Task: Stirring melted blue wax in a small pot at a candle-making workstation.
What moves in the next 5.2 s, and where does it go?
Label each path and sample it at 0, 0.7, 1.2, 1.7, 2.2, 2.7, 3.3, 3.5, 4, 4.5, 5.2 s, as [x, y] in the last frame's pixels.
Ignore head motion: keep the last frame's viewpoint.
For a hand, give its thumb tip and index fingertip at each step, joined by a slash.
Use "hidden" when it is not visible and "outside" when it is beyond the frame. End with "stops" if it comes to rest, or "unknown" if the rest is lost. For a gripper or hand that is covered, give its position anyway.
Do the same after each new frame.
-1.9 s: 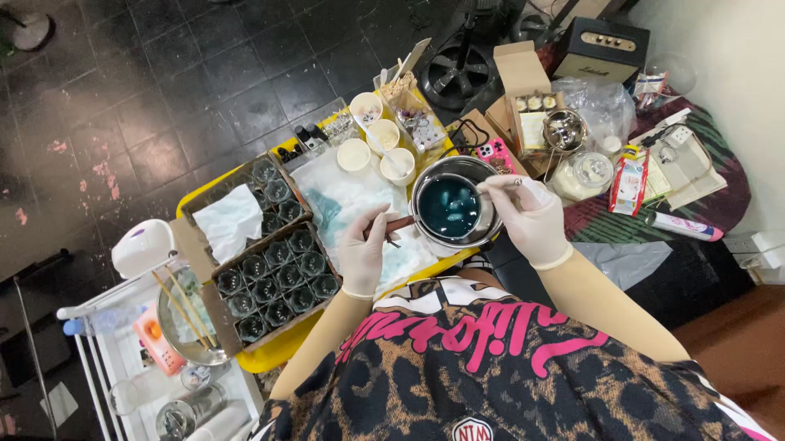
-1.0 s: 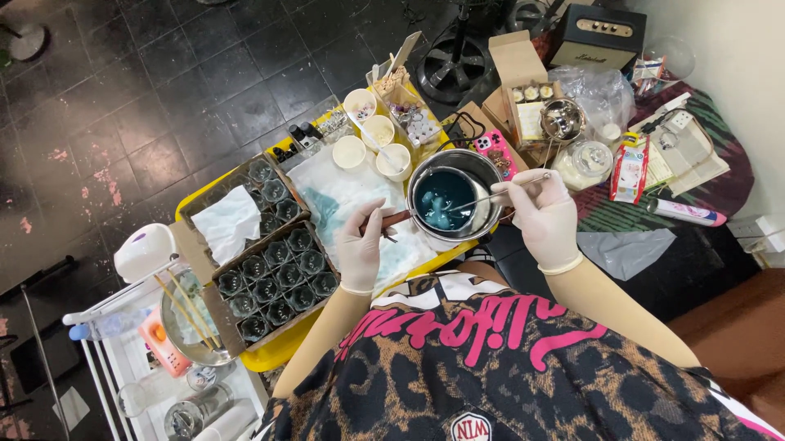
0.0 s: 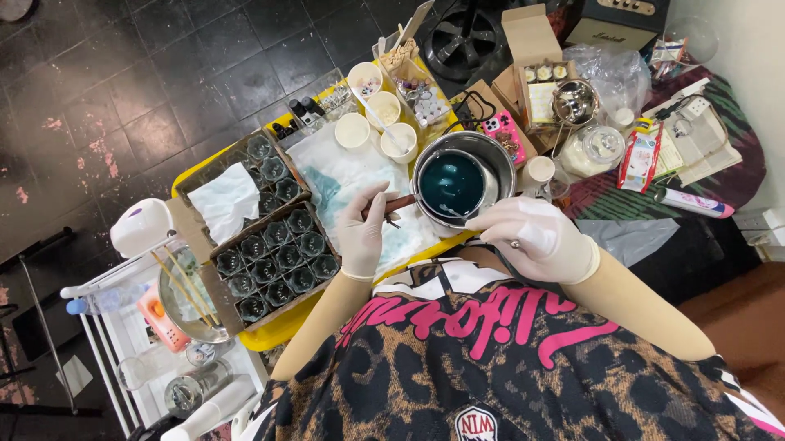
long metal stirring spoon: [483, 222] [491, 179] [494, 180] [465, 182] [455, 179] [446, 163] [455, 159] [453, 172] [433, 165] [440, 190] [445, 193]
small steel pot with wooden handle: [450, 185] [450, 184] [449, 184] [435, 184] [423, 186] [414, 180] [420, 181] [420, 179] [421, 187] stops
left hand: [383, 197]/[388, 185] [384, 197]/[388, 184] [382, 197]/[385, 183] [367, 202]/[361, 186] [347, 203]/[339, 190] [340, 199]/[334, 187] [345, 193]/[355, 188] [345, 188]/[354, 184] [345, 198]/[348, 189] stops
right hand: [494, 238]/[487, 236] [502, 181]/[501, 180] [503, 181]/[503, 180] [483, 174]/[481, 177] [469, 183]/[465, 183] [463, 165]/[458, 166] [467, 157]/[460, 157] [463, 175]/[457, 176] [435, 162]/[429, 160] [447, 192]/[440, 190] [451, 190]/[444, 191]

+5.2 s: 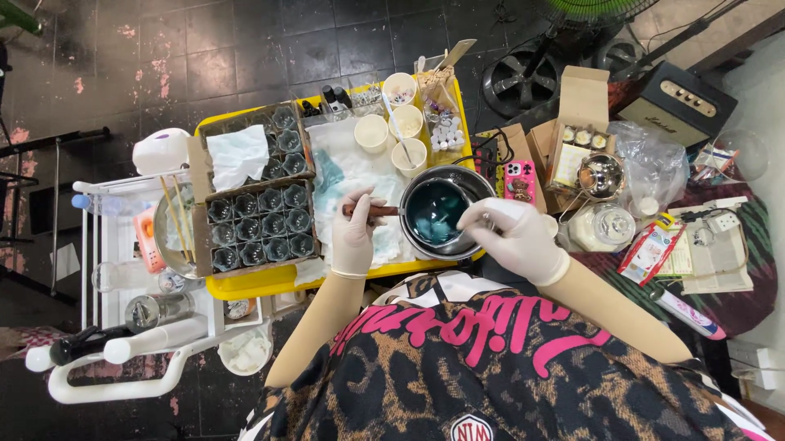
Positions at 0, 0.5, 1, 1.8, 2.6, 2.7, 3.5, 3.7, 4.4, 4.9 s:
long metal stirring spoon: [465, 228] [462, 193] [447, 226] [470, 202] [473, 196] [477, 188] [475, 200] [476, 193] [480, 204] [477, 190]
right hand: [472, 228]/[465, 226] [466, 195]/[460, 191] [451, 237]/[447, 235] [491, 194]/[489, 191] [510, 180]/[511, 173] [513, 178]/[513, 173] [504, 186]/[504, 182] [509, 182]/[510, 180] [496, 194]/[497, 191] [501, 186]/[501, 184]

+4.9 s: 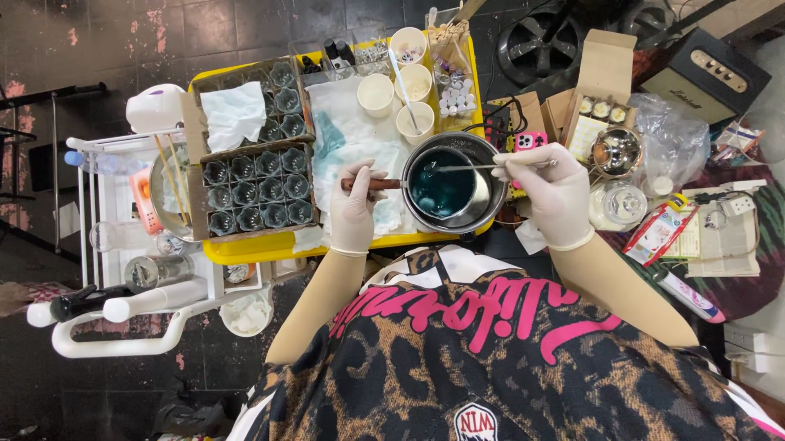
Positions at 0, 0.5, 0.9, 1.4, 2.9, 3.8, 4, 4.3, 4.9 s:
long metal stirring spoon: [488, 167] [473, 195] [468, 178] [479, 183] [472, 192] [481, 187] [482, 168] [485, 180] [464, 168]
right hand: [515, 163]/[515, 160] [483, 189]/[480, 185] [474, 180]/[473, 176] [485, 185]/[480, 180] [480, 187]/[478, 184] [491, 185]/[489, 184] [499, 173]/[501, 174] [489, 181]/[487, 179] [469, 171]/[465, 168]

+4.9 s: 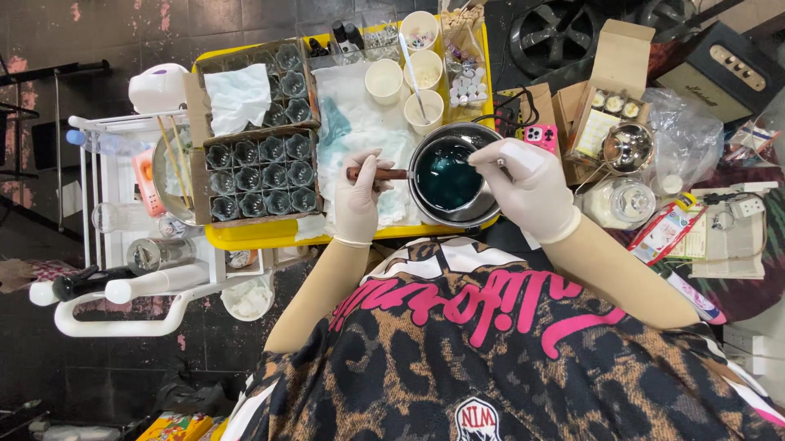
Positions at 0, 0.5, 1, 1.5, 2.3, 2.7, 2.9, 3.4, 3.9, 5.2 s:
long metal stirring spoon: [476, 160] [455, 175] [461, 191] [477, 164] [482, 168] [467, 183] [468, 170] [463, 194] [480, 181] [467, 167]
right hand: [481, 164]/[476, 161] [460, 187]/[455, 183] [462, 200]/[459, 196] [480, 165]/[478, 162] [486, 170]/[484, 168] [466, 189]/[461, 188] [472, 175]/[467, 175] [466, 199]/[460, 197] [490, 178]/[481, 178] [473, 175]/[463, 173]

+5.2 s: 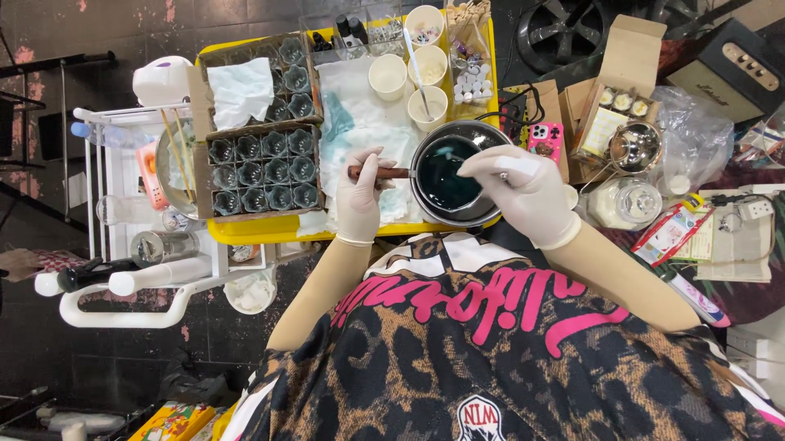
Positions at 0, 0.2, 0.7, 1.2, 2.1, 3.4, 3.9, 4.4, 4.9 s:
long metal stirring spoon: [471, 165] [485, 170] [467, 173] [477, 188] [492, 187] [501, 177] [484, 194] [481, 171] [463, 189]
right hand: [477, 174]/[467, 172] [492, 172]/[480, 172] [471, 180]/[462, 175] [481, 189]/[473, 183] [500, 184]/[488, 181] [517, 174]/[510, 171] [492, 191]/[483, 193] [489, 176]/[476, 175] [466, 196]/[458, 195]

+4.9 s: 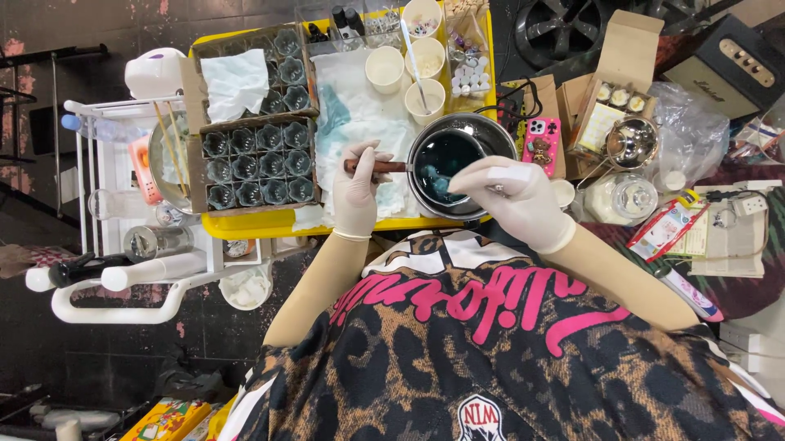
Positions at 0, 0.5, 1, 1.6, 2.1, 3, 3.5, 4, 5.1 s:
long metal stirring spoon: [462, 183] [468, 182] [482, 170] [470, 160] [460, 181] [469, 157] [454, 186] [466, 168] [442, 162]
small steel pot with wooden handle: [448, 169] [446, 167] [445, 167] [445, 167] [447, 167] [434, 162] [428, 160] [426, 159] [434, 156]
left hand: [368, 153]/[373, 144] [367, 152]/[372, 144] [365, 153]/[371, 145] [365, 154]/[371, 146] [366, 155]/[371, 146] [355, 153]/[360, 144] [347, 152]/[352, 142] [345, 152]/[351, 142] [360, 147]/[368, 142]
right hand: [466, 190]/[457, 189] [471, 185]/[459, 183] [491, 171]/[474, 168] [474, 162]/[463, 163] [466, 189]/[455, 191] [475, 163]/[462, 162] [455, 193]/[447, 193] [474, 171]/[458, 167] [447, 171]/[436, 172]

